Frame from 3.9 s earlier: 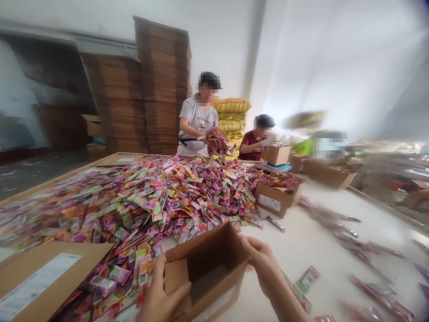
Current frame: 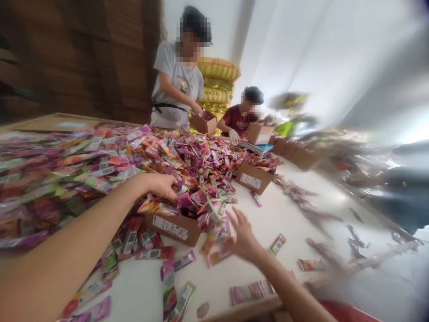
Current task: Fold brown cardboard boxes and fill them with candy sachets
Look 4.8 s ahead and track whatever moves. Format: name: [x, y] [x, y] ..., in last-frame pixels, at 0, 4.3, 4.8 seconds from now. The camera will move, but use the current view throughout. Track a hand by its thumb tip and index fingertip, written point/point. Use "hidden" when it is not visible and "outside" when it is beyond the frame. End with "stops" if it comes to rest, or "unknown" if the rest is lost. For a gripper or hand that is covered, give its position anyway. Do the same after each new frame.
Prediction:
brown cardboard box with white label: [174, 224] [282, 181] [282, 181]
right hand: [222, 244]/[224, 210] [222, 233]/[217, 221] [228, 232]/[223, 235]

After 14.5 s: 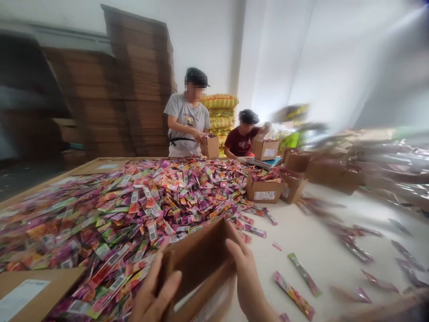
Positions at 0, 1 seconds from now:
brown cardboard box with white label: [200, 273] [195, 299]
right hand: [235, 232]/[230, 223] [219, 256]/[216, 261]

